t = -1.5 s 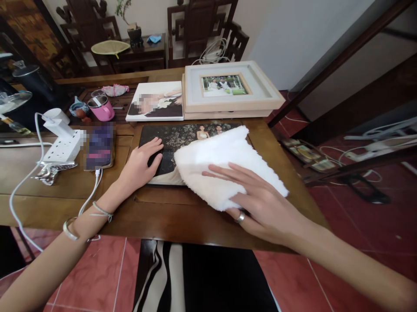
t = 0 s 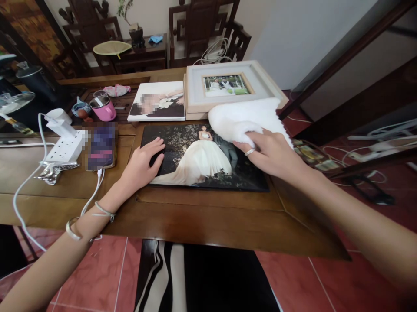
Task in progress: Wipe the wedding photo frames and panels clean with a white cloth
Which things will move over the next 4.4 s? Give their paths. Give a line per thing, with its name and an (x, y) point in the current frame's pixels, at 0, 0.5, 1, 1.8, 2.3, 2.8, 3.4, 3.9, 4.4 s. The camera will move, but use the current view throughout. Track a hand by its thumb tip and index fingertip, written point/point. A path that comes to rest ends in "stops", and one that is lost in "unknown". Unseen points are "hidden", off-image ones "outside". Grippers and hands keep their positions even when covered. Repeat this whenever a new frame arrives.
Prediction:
white cloth: (249, 122) (250, 145) (243, 124) (233, 137) (228, 141) (224, 127) (226, 151) (237, 127) (216, 139)
left hand: (164, 155)/(169, 147) (153, 139)/(159, 131) (164, 152)/(169, 144) (162, 147)/(167, 139) (168, 142)/(173, 134) (166, 150)/(171, 142) (163, 142)/(168, 134) (171, 158)/(177, 150) (163, 140)/(169, 133)
right hand: (237, 143)/(240, 152) (244, 181)/(254, 195) (231, 148)/(233, 154) (230, 168)/(228, 176) (223, 176)/(219, 182) (219, 154)/(215, 157) (228, 184)/(227, 194) (223, 150)/(219, 152) (217, 173)/(210, 179)

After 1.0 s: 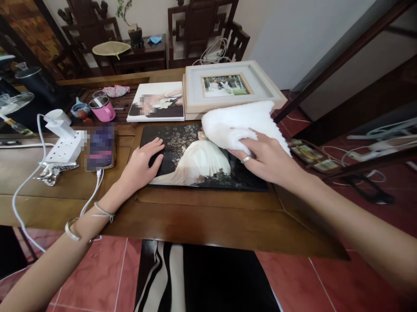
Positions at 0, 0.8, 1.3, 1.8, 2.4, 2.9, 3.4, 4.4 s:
white cloth: (244, 127) (234, 141) (229, 146) (225, 130) (227, 156) (238, 130) (216, 143) (245, 142)
left hand: (163, 156)/(168, 147) (160, 151)/(166, 142) (167, 146)/(171, 137) (164, 154)/(170, 145) (161, 146)/(167, 137) (170, 162)/(176, 153) (161, 144)/(167, 136) (157, 146)/(164, 138)
right hand: (232, 152)/(234, 158) (231, 173)/(229, 181) (224, 183)/(219, 188) (219, 158)/(215, 161) (229, 191)/(228, 201) (223, 154)/(219, 156) (218, 179)/(210, 185) (237, 174)/(237, 184)

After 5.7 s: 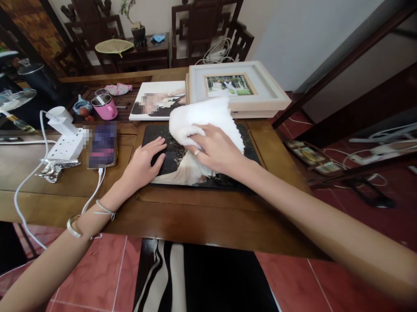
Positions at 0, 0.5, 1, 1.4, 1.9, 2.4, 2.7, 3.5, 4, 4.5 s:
white cloth: (205, 123) (204, 152) (192, 132) (197, 147) (184, 123) (220, 125) (232, 141) (231, 124) (222, 147) (224, 123)
left hand: (164, 155)/(170, 146) (159, 137)/(165, 131) (153, 131)/(161, 124) (145, 139)/(153, 131) (168, 155)/(174, 146) (155, 156)/(159, 146) (157, 147)/(163, 138) (154, 155)/(160, 145) (146, 141)/(152, 132) (153, 156)/(158, 146)
right hand: (189, 146)/(184, 142) (201, 185)/(195, 189) (179, 162)/(170, 158) (196, 180)/(189, 184) (172, 131)/(167, 130) (216, 137)/(226, 149) (223, 163)/(227, 175) (222, 143)/(235, 153) (227, 177)/(240, 191) (221, 142)/(238, 151)

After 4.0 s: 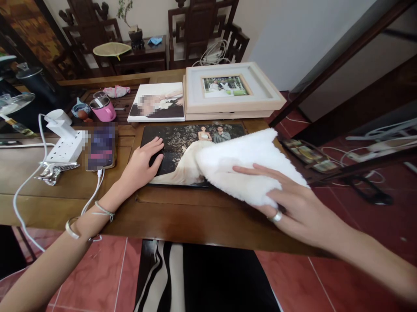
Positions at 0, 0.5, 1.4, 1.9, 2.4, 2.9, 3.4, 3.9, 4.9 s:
white cloth: (248, 166) (245, 139) (243, 143) (253, 162) (245, 156) (245, 151) (245, 156) (242, 145) (234, 144)
left hand: (163, 156)/(168, 146) (170, 171)/(175, 160) (169, 169)/(174, 158) (167, 157)/(171, 147) (166, 161)/(172, 151) (170, 165)/(175, 154) (168, 159)/(173, 148) (174, 167)/(178, 156) (174, 168)/(178, 156)
right hand: (256, 199)/(271, 214) (242, 158)/(260, 167) (241, 166)/(260, 176) (253, 195)/(262, 208) (242, 187)/(242, 192) (238, 180)/(239, 185) (237, 186)/(238, 194) (234, 169)/(233, 173) (226, 171)/(223, 173)

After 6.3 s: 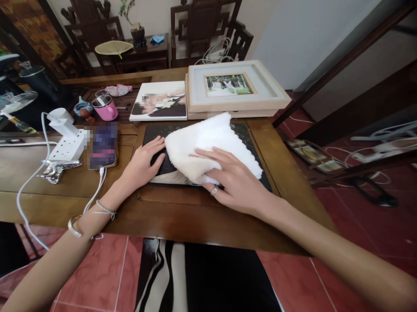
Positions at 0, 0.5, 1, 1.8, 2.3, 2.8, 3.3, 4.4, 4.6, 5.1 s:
white cloth: (208, 148) (204, 163) (212, 147) (214, 146) (220, 146) (222, 145) (233, 146) (216, 159) (212, 159) (213, 144)
left hand: (164, 155)/(173, 144) (160, 148)/(167, 139) (165, 157)/(170, 146) stops
right hand: (204, 181)/(195, 182) (205, 198)/(198, 202) (207, 175)/(200, 176) (210, 174)/(205, 176) (211, 174)/(207, 178) (219, 173)/(217, 176) (221, 173)/(218, 176) (212, 191)/(211, 201) (211, 192)/(211, 202) (207, 172)/(202, 175)

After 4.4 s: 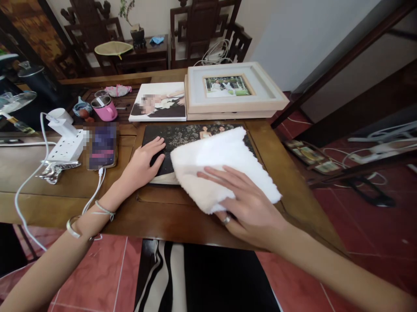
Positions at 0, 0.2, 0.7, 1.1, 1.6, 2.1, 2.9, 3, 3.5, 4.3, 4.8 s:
white cloth: (220, 168) (216, 168) (217, 153) (214, 168) (218, 153) (213, 171) (226, 153) (225, 156) (213, 163) (214, 175) (233, 141)
right hand: (217, 203)/(216, 213) (216, 205)/(215, 215) (210, 182)/(205, 184) (213, 205)/(215, 215) (213, 182)/(208, 183) (212, 207)/(210, 213) (217, 180)/(212, 182) (216, 186)/(212, 190) (213, 194)/(205, 198) (218, 210)/(211, 217) (222, 164)/(220, 166)

